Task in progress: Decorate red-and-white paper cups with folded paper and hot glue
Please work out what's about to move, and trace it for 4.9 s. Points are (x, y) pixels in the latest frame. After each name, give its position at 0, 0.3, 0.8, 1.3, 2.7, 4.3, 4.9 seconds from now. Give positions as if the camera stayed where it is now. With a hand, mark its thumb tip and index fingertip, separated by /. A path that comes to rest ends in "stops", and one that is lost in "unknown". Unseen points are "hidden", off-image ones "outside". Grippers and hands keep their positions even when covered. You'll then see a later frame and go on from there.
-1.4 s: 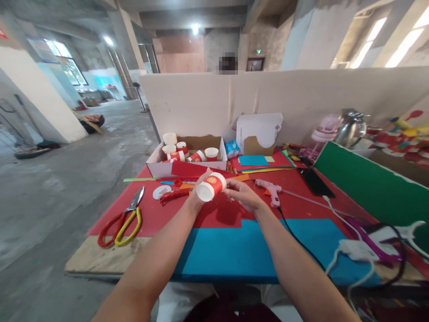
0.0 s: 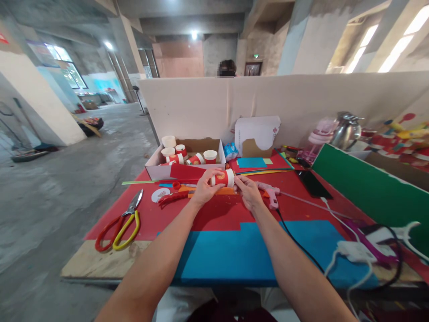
red-and-white paper cup: (223, 179) (224, 179) (224, 178) (225, 179) (222, 178) (206, 176) (215, 178)
left hand: (224, 183)/(223, 175) (226, 185)/(225, 177) (225, 185)/(225, 177) (227, 186)/(227, 179) (223, 182)/(221, 173) (199, 168)/(207, 170) unknown
right hand: (234, 177)/(232, 181) (235, 177)/(234, 179) (234, 177)/(235, 180) (234, 178)/(235, 181) (237, 175)/(237, 181) (228, 185)/(224, 190) (229, 184)/(228, 187)

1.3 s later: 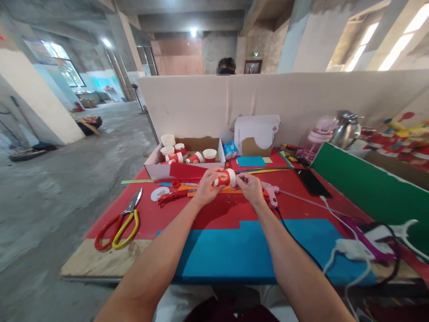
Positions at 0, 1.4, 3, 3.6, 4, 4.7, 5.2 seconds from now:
red-and-white paper cup: (225, 178) (221, 177) (205, 175) (214, 177) (221, 178) stops
left hand: (226, 184)/(227, 178) (222, 181)/(220, 172) (198, 167)/(206, 169) unknown
right hand: (234, 177)/(235, 180) (237, 174)/(236, 179) (228, 184)/(223, 189) (229, 182)/(228, 185) (235, 174)/(231, 181) (232, 177)/(233, 177) (233, 178)/(234, 176)

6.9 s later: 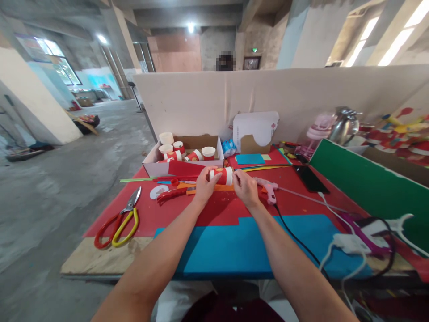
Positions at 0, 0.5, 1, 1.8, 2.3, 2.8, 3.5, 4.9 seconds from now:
red-and-white paper cup: (222, 176) (222, 177) (213, 171) (223, 181) (227, 182) (239, 173) (240, 171) (219, 176)
left hand: (220, 174)/(217, 169) (221, 173)/(217, 171) (207, 165)/(206, 167) (214, 167)/(223, 174) (219, 175)/(223, 177) (229, 182)/(226, 176) (230, 183)/(227, 180) (223, 177)/(223, 178)
right hand: (235, 175)/(234, 182) (234, 175)/(235, 181) (234, 173)/(233, 175) (216, 193)/(220, 174) (217, 190)/(219, 177) (238, 172)/(231, 173) (241, 169)/(233, 172) (233, 176)/(229, 178)

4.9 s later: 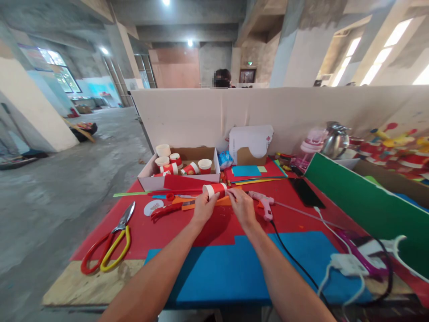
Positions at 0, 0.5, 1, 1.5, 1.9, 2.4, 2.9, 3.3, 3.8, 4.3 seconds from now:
red-and-white paper cup: (214, 191) (215, 192) (215, 191) (217, 194) (213, 191) (214, 193) (212, 192) (214, 195) (213, 195) (206, 188)
left hand: (218, 192)/(218, 193) (219, 194)/(218, 195) (220, 195)/(218, 196) (222, 197)/(221, 197) (219, 194)/(217, 193) (218, 195)/(217, 195) (217, 193)/(214, 196) (218, 194)/(215, 196) (218, 195)/(214, 200) (205, 183)/(203, 185)
right hand: (228, 191)/(224, 192) (230, 192)/(228, 197) (224, 193)/(226, 194) (232, 194)/(227, 196) (227, 193)/(224, 194) (229, 196)/(226, 195) (225, 194)/(221, 196) (228, 200)/(223, 198) (234, 198)/(230, 195) (223, 197)/(225, 198)

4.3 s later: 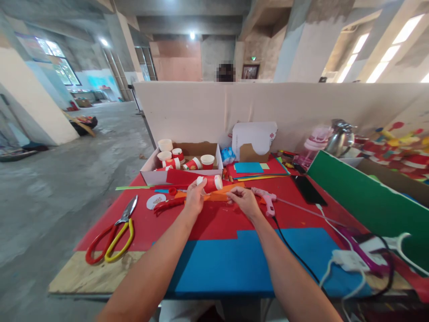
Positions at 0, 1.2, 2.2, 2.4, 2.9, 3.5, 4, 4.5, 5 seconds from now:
red-and-white paper cup: (210, 183) (203, 179) (231, 191) (229, 193) (227, 194) (230, 192) (231, 189) (222, 194) (222, 195)
left hand: (209, 178)/(206, 180) (194, 171)/(197, 172) (224, 190)/(226, 191) (226, 193)/(228, 195) (221, 191)/(223, 194) (226, 192)/(228, 190) (224, 188)/(224, 179) (223, 192)/(223, 183) (222, 191)/(223, 184)
right hand: (227, 192)/(229, 194) (220, 202)/(224, 204) (230, 195)/(229, 185) (228, 197)/(226, 187) (228, 197)/(225, 189) (225, 197)/(229, 181) (234, 184)/(234, 176) (228, 191)/(231, 188) (232, 186)/(232, 189)

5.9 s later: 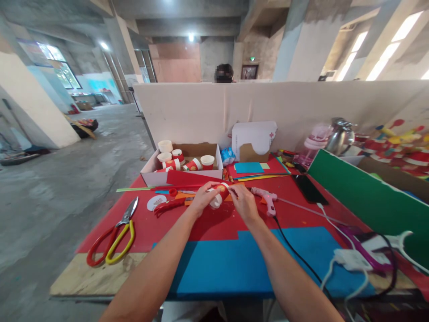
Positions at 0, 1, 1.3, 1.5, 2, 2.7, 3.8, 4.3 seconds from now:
red-and-white paper cup: (219, 195) (215, 185) (225, 191) (226, 188) (229, 195) stops
left hand: (222, 188)/(221, 185) (212, 181)/(213, 176) (229, 200)/(228, 180) (227, 196)/(226, 180) (224, 189)/(223, 187) (220, 192)/(222, 193) stops
right hand: (231, 190)/(227, 191) (225, 196)/(223, 197) (229, 187)/(227, 183) (228, 191)/(229, 182) (228, 190)/(227, 183) (225, 191)/(228, 185) (224, 191)/(229, 187) (225, 191)/(227, 188)

